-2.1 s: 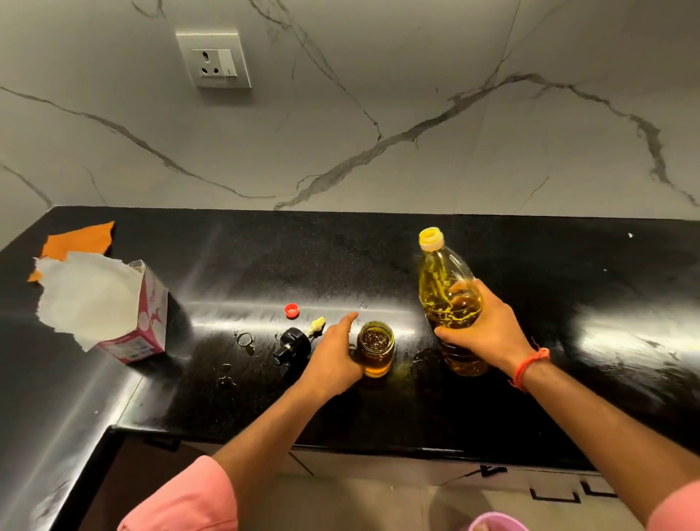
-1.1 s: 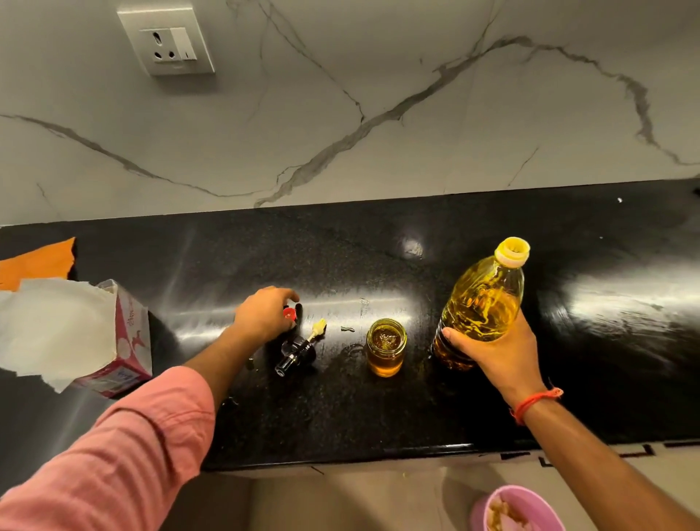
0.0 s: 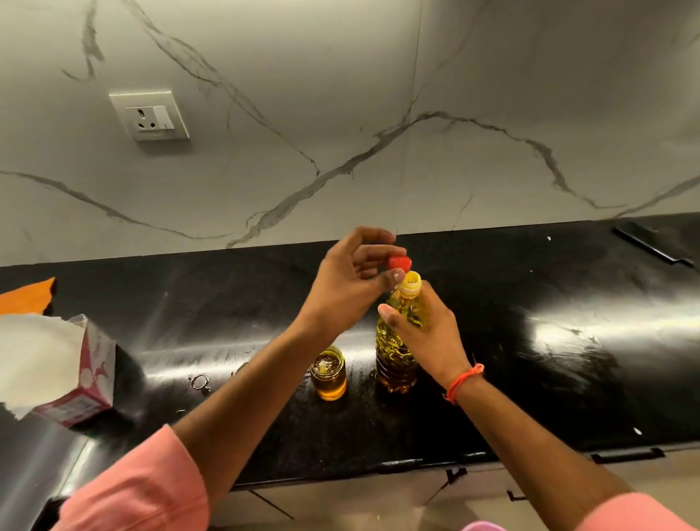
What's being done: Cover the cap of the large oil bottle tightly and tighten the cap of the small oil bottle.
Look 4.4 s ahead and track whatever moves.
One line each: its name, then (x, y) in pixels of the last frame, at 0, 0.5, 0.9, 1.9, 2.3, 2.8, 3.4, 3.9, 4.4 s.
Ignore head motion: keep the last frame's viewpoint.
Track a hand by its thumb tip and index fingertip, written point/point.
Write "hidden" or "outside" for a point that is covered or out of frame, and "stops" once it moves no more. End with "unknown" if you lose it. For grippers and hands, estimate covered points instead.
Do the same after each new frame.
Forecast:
large plastic oil bottle: (399, 337) (398, 340) (398, 340) (398, 342) (399, 341) (402, 340) (424, 324) stops
red bottle cap: (399, 263) (413, 277) (413, 274) (408, 275) (410, 275) (410, 278) (440, 267) stops
black spray cap with tube: (247, 377) (247, 377) (247, 377) (247, 377) (247, 377) (247, 377) (246, 379) (250, 378) (245, 357)
left hand: (399, 278)/(387, 244) (423, 287)/(407, 253) (422, 287)/(413, 255) (424, 284)/(414, 266) (418, 286)/(421, 266) (407, 295)/(416, 261) (256, 382)/(230, 353) (272, 383)/(236, 360) (270, 368)/(252, 343)
right hand: (382, 307)/(393, 298) (383, 311)/(397, 282) (386, 310)/(399, 284) (383, 313)/(396, 284) (385, 314)/(395, 288) (389, 316)/(391, 286) (402, 307)/(417, 276) (386, 393)/(416, 372) (304, 397)/(335, 341)

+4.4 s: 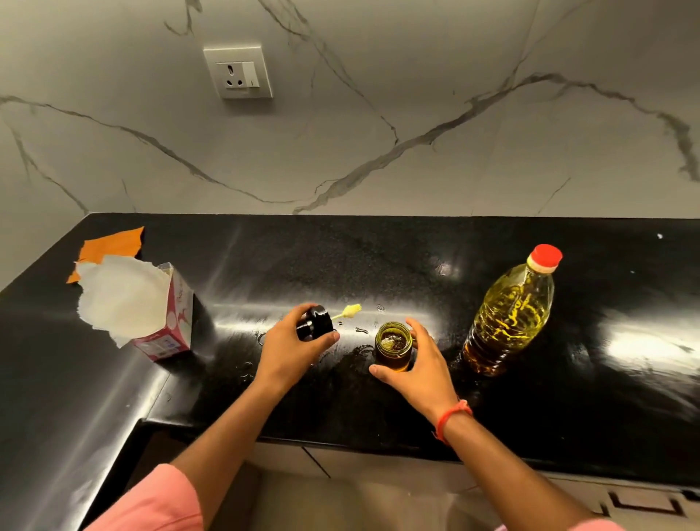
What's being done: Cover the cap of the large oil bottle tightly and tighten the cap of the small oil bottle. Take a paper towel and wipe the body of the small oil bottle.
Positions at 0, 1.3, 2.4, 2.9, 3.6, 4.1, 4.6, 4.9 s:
black spray cap with tube: (314, 323) (404, 335) (404, 340) (407, 337) (404, 339) (401, 335) (394, 339) hidden
left hand: (338, 338)/(322, 310) (397, 346)/(385, 328) (394, 346)/(397, 329) (419, 335)/(387, 326) (406, 350)/(402, 327) (410, 355)/(414, 302) (328, 357)/(316, 333) unknown
right hand: (369, 371)/(403, 320) (376, 365)/(389, 340) (376, 366)/(391, 345) (376, 367)/(391, 350) (378, 367)/(390, 347) (379, 368)/(391, 343) (377, 374)/(387, 339) unknown

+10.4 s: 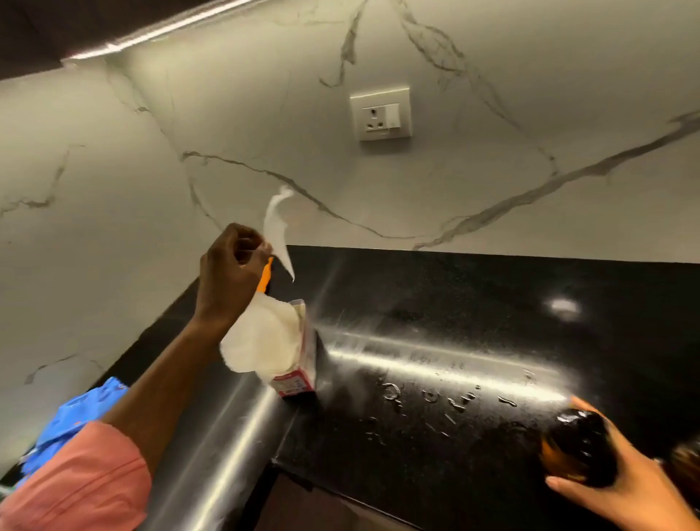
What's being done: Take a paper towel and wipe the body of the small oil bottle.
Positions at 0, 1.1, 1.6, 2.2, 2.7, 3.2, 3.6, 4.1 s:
small glass oil bottle: hidden hidden (567, 457) (583, 457) (643, 478) outside outside outside
black spray cap with tube: hidden (680, 450) (575, 432) (584, 415) (631, 410) (671, 426) outside outside
white paper towel piece: hidden (699, 523) (694, 492) (697, 478) outside outside outside outside

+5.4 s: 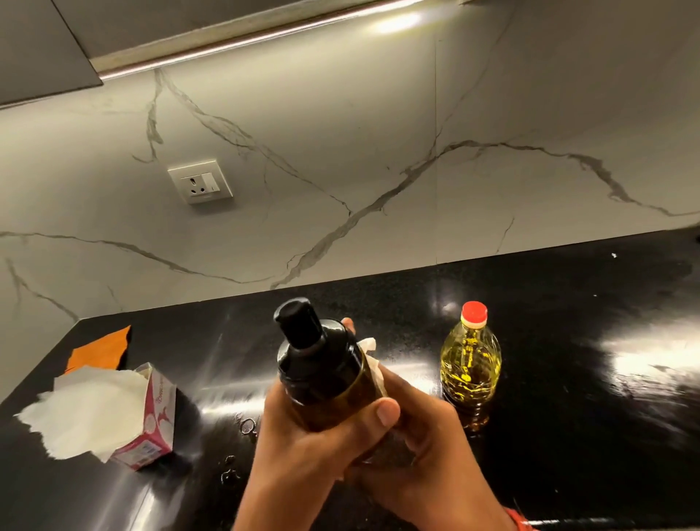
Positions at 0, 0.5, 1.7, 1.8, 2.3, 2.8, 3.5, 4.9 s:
small glass oil bottle: (339, 407) (318, 393) (326, 387) (328, 385) (343, 358) (332, 354) (343, 385) (361, 378)
black spray cap with tube: (315, 353) (288, 347) (302, 341) (306, 339) (322, 309) (308, 306) (322, 333) (329, 322)
white paper towel piece: (373, 365) (362, 350) (369, 360) (371, 355) (388, 338) (379, 362) (395, 354) (399, 336)
left hand: (409, 461)/(376, 353) (405, 404)/(345, 335) (409, 413)/(355, 330) (411, 407)/(360, 330) (406, 362)/(369, 306) (397, 345)/(358, 301) (412, 373)/(365, 332) (397, 384)/(371, 328)
right hand: (340, 463)/(348, 352) (342, 440)/(365, 345) (376, 395)/(361, 352) (372, 386)/(364, 344) (391, 362)/(385, 335) (382, 363)/(376, 340) (395, 370)/(387, 352) (351, 432)/(383, 326)

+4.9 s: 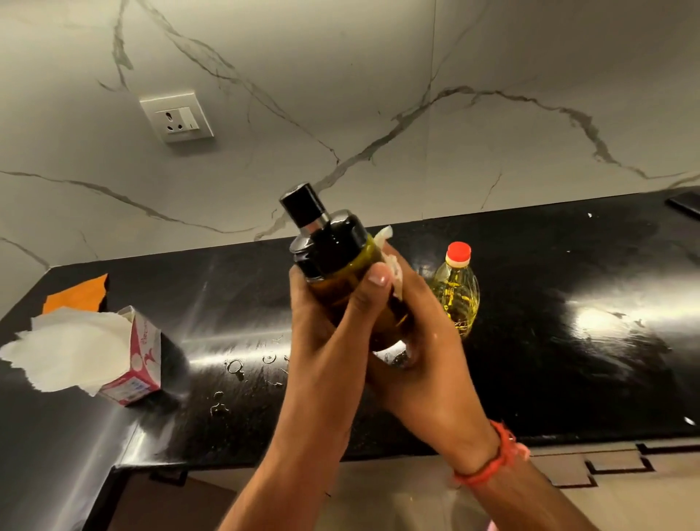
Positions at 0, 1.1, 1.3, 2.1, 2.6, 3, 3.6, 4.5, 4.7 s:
small glass oil bottle: (354, 290) (355, 352) (358, 355) (368, 342) (370, 356) (368, 354) (373, 353) (342, 328) (340, 328)
black spray cap with tube: (324, 237) (327, 298) (331, 302) (336, 290) (364, 315) (352, 322) (343, 337) (319, 292) (323, 289)
white paper towel piece: (389, 259) (406, 355) (405, 340) hidden hidden hidden hidden (383, 315) (374, 285)
left hand: (389, 292)/(364, 247) (395, 331)/(368, 302) (396, 333)/(371, 313) (395, 318)/(371, 295) (415, 332)/(368, 309) (404, 333)/(364, 321) (389, 383)/(385, 314) (382, 309)/(360, 299) (365, 307)/(358, 297)
right hand: (341, 347)/(375, 250) (410, 375)/(404, 358) (404, 350)/(398, 336) (410, 329)/(362, 328) (393, 338)/(356, 348) (399, 344)/(359, 341) (398, 343)/(370, 364) (388, 362)/(385, 307) (348, 378)/(370, 292)

